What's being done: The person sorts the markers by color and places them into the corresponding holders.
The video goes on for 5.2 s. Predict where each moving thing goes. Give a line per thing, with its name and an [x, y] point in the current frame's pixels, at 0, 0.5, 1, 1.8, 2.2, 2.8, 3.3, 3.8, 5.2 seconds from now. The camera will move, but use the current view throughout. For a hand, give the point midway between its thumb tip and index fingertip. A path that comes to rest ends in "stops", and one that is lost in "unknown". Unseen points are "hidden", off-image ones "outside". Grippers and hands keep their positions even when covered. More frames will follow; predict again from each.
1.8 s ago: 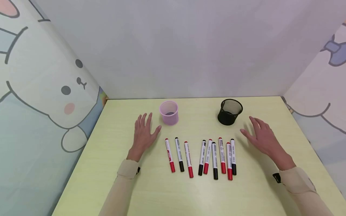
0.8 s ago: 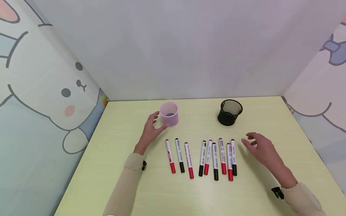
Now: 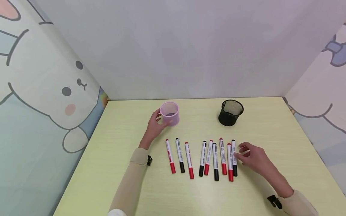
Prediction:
white marker with black cap: [234, 158] [234, 158] [236, 159] [237, 158] [237, 153] [232, 146] [225, 139] [218, 130] [203, 112]
right hand: [239, 154] [237, 155] [237, 155] [238, 154] [238, 149] [233, 141] [228, 133] [221, 127] [206, 110]

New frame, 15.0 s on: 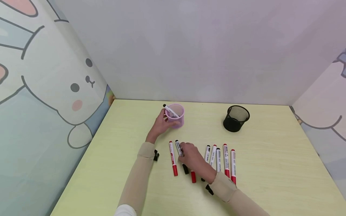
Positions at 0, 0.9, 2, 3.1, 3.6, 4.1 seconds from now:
white marker with black cap: [182, 157] [184, 149] [184, 134] [183, 118] [182, 111] [180, 105]
right hand: [180, 155] [182, 146] [184, 130] [184, 115] [183, 109] [181, 103]

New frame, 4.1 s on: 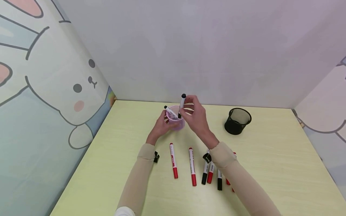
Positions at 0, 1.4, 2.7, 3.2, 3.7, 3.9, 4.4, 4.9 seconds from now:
white marker with black cap: [182, 106] [174, 112] stops
right hand: [182, 104] [173, 111] [170, 115] [172, 115] [177, 115] [180, 115] [185, 119] [192, 124]

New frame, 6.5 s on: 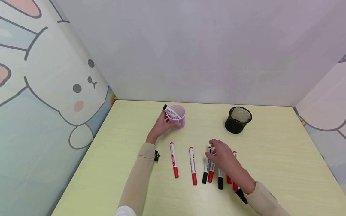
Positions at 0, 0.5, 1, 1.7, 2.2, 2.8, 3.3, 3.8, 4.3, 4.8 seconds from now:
white marker with black cap: [207, 165] [206, 165] [206, 164] [207, 164] [206, 159] [204, 152] [202, 144] [200, 135] [199, 127] [198, 119]
right hand: [208, 151] [208, 157] [206, 158] [205, 156] [205, 151] [205, 143] [204, 136] [203, 127] [204, 119] [203, 112]

